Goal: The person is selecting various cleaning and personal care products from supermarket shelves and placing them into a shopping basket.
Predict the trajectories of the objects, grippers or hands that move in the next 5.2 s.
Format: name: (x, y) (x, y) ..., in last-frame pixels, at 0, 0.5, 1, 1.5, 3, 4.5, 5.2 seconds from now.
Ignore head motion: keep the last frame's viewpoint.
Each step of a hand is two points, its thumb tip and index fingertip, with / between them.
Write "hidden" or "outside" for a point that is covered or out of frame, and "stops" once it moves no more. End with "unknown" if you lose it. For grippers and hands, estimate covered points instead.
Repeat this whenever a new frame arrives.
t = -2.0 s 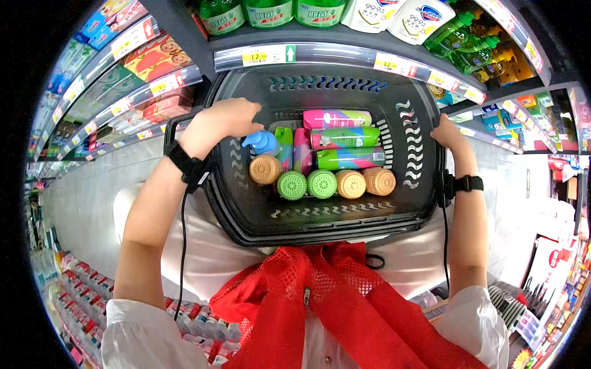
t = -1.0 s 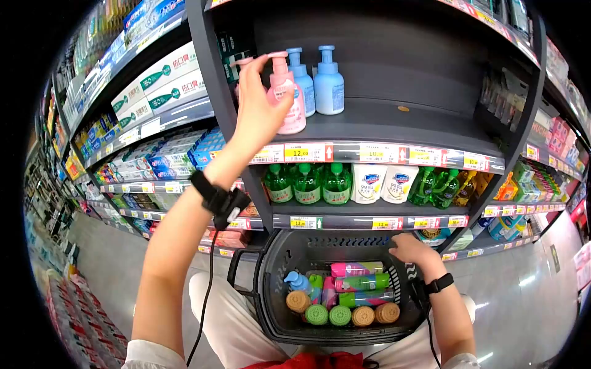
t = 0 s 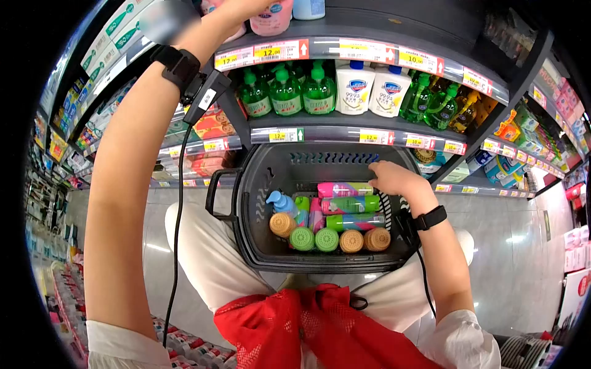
pink foam soap pump bottle: (272, 17) (288, 14) (317, 169) (306, 212) (318, 219) stops
blue foam soap pump bottle: (316, 18) (316, 18) (316, 18) (316, 18) (316, 18) (274, 2) (279, 13)
left hand: outside outside (328, 165)/(321, 147) (319, 211)/(319, 200) (324, 220)/(310, 222) outside outside
right hand: (372, 183)/(372, 168) (384, 187)/(384, 176) (394, 202)/(395, 187) (403, 196)/(406, 186) (399, 199)/(399, 193) (376, 181)/(377, 172) (380, 182)/(381, 174)

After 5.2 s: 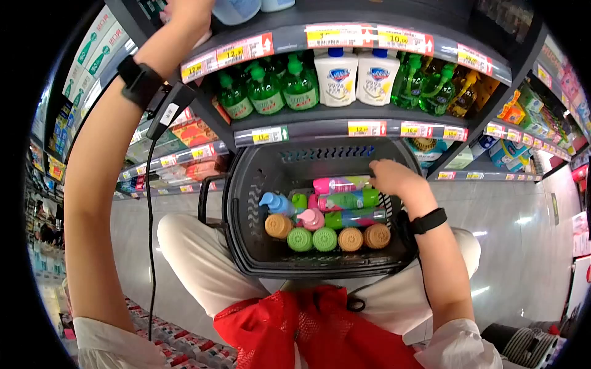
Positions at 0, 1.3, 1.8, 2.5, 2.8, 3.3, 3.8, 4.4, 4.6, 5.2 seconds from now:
blue foam soap pump bottle: (235, 10) (296, 187) (289, 188) (281, 188) stops
blue foam soap pump bottle: (277, 5) (277, 5) (277, 5) (277, 5) (277, 5) outside outside (253, 141) (260, 138) (287, 185)
left hand: outside (294, 173)/(286, 172) (283, 173)/(281, 174) (290, 160)/(289, 141) (287, 153)/(288, 138) (260, 140)/(264, 126) (245, 129)/(259, 123) (243, 176)/(270, 145) (257, 172)/(264, 139) (244, 182)/(241, 148)
right hand: (373, 178)/(374, 169) (378, 183)/(383, 174) (380, 178)/(380, 173) (332, 155)/(328, 146) outside outside outside (212, 80)/(216, 79) (235, 90)/(248, 79) (290, 174)/(291, 159)

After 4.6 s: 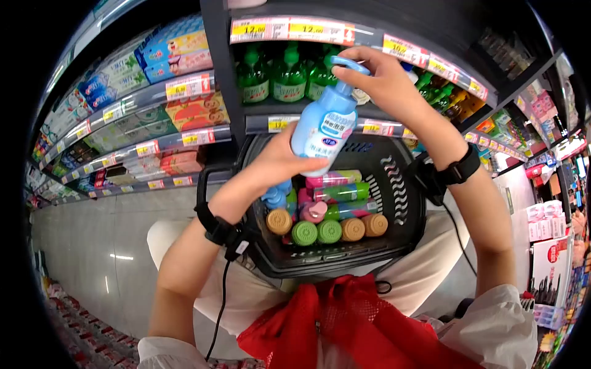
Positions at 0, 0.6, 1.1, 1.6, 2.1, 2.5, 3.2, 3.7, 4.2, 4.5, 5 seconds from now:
pink foam soap pump bottle: (313, 211) (313, 211) (313, 211) (313, 211) (313, 211) (313, 211) (305, 210) (301, 207) (302, 208) (304, 208) (302, 199)
blue foam soap pump bottle: (325, 125) (308, 177) (296, 182) (296, 185) (296, 188) (296, 187) (297, 182) stops
left hand: (325, 161)/(316, 128) (281, 172)/(276, 134) (275, 168)/(270, 136) (278, 167)/(274, 137) (282, 167)/(277, 136) (282, 167)/(277, 138) (285, 170)/(281, 140) (281, 169)/(276, 138) (289, 167)/(284, 136) stops
right hand: (335, 71)/(337, 63) (313, 165)/(313, 150) (302, 169)/(296, 162) (305, 174)/(297, 169) (303, 177)/(296, 171) (304, 171)/(300, 162) (306, 215)/(316, 216) (304, 198)/(307, 199) (309, 200)/(311, 198) (312, 201)/(314, 196) (306, 194)/(312, 188)

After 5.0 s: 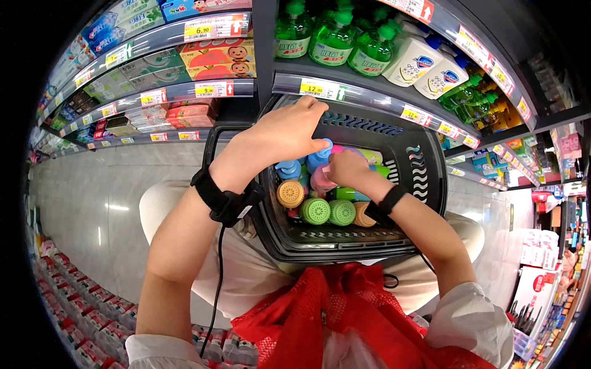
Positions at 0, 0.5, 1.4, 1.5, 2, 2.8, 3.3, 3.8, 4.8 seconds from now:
pink foam soap pump bottle: (324, 176) (298, 183) (296, 181) (312, 182) (413, 206) (414, 215) (430, 214) stops
blue foam soap pump bottle: (319, 157) (319, 157) (319, 157) (319, 157) (319, 157) (319, 157) (319, 157) (317, 164) (382, 212)
right hand: (328, 171)/(335, 165) (300, 182)/(304, 170) (295, 181)/(298, 166) (316, 176)/(322, 160) (422, 201)/(429, 194) (433, 219)/(438, 209) (400, 189)/(404, 162) (322, 148)/(318, 144) (401, 208)/(408, 205)

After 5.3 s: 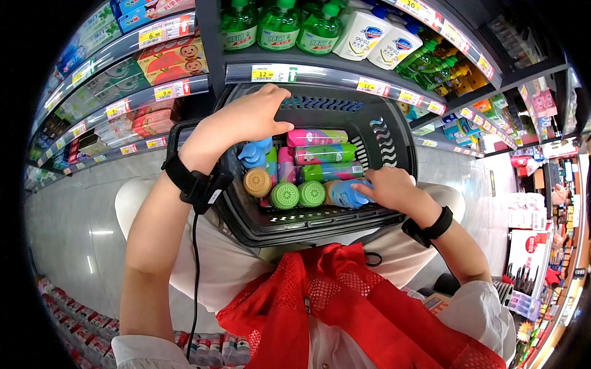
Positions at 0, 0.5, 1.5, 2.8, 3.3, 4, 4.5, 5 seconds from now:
blue foam soap pump bottle: (263, 144) (263, 144) (263, 144) (263, 144) (268, 141) (262, 147) (282, 194) (287, 194)
blue foam soap pump bottle: (253, 156) (253, 156) (286, 160) (325, 192) stops
left hand: (287, 124)/(285, 92) (281, 122)/(277, 90) (265, 118)/(260, 85) (279, 130)/(277, 102) (283, 131)/(285, 122) (269, 133)/(263, 129) (302, 176)/(289, 181) (310, 183)/(301, 179)
right hand: (358, 186)/(372, 180) (320, 170)/(330, 154) (290, 157)/(295, 142) (340, 193)/(347, 167) (374, 126)/(381, 112) (404, 119)/(409, 114) (396, 124)/(401, 118) (388, 123)/(394, 117)

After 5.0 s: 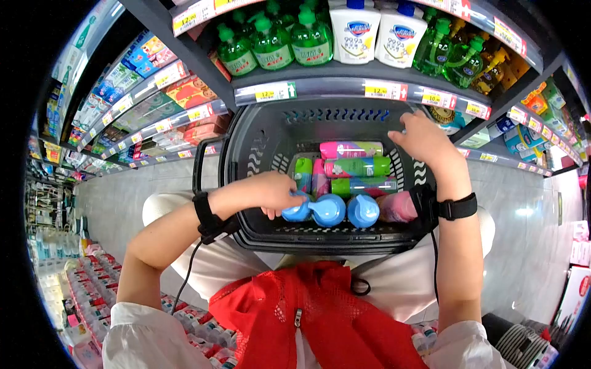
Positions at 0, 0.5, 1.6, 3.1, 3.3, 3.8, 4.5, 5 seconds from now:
pink foam soap pump bottle: outside outside outside outside outside outside (250, 99) (288, 147)
blue foam soap pump bottle: (295, 207) (296, 215) (304, 170) (308, 146) stops
left hand: (299, 198)/(299, 193) (298, 224)/(293, 214) (298, 157)/(292, 153) outside unknown
right hand: (393, 131)/(406, 123) (394, 138)/(408, 128) (396, 134)/(409, 127) (402, 134)/(415, 124) (399, 137)/(414, 127) (399, 137)/(413, 125) (405, 135)/(417, 125) (414, 135)/(424, 127)

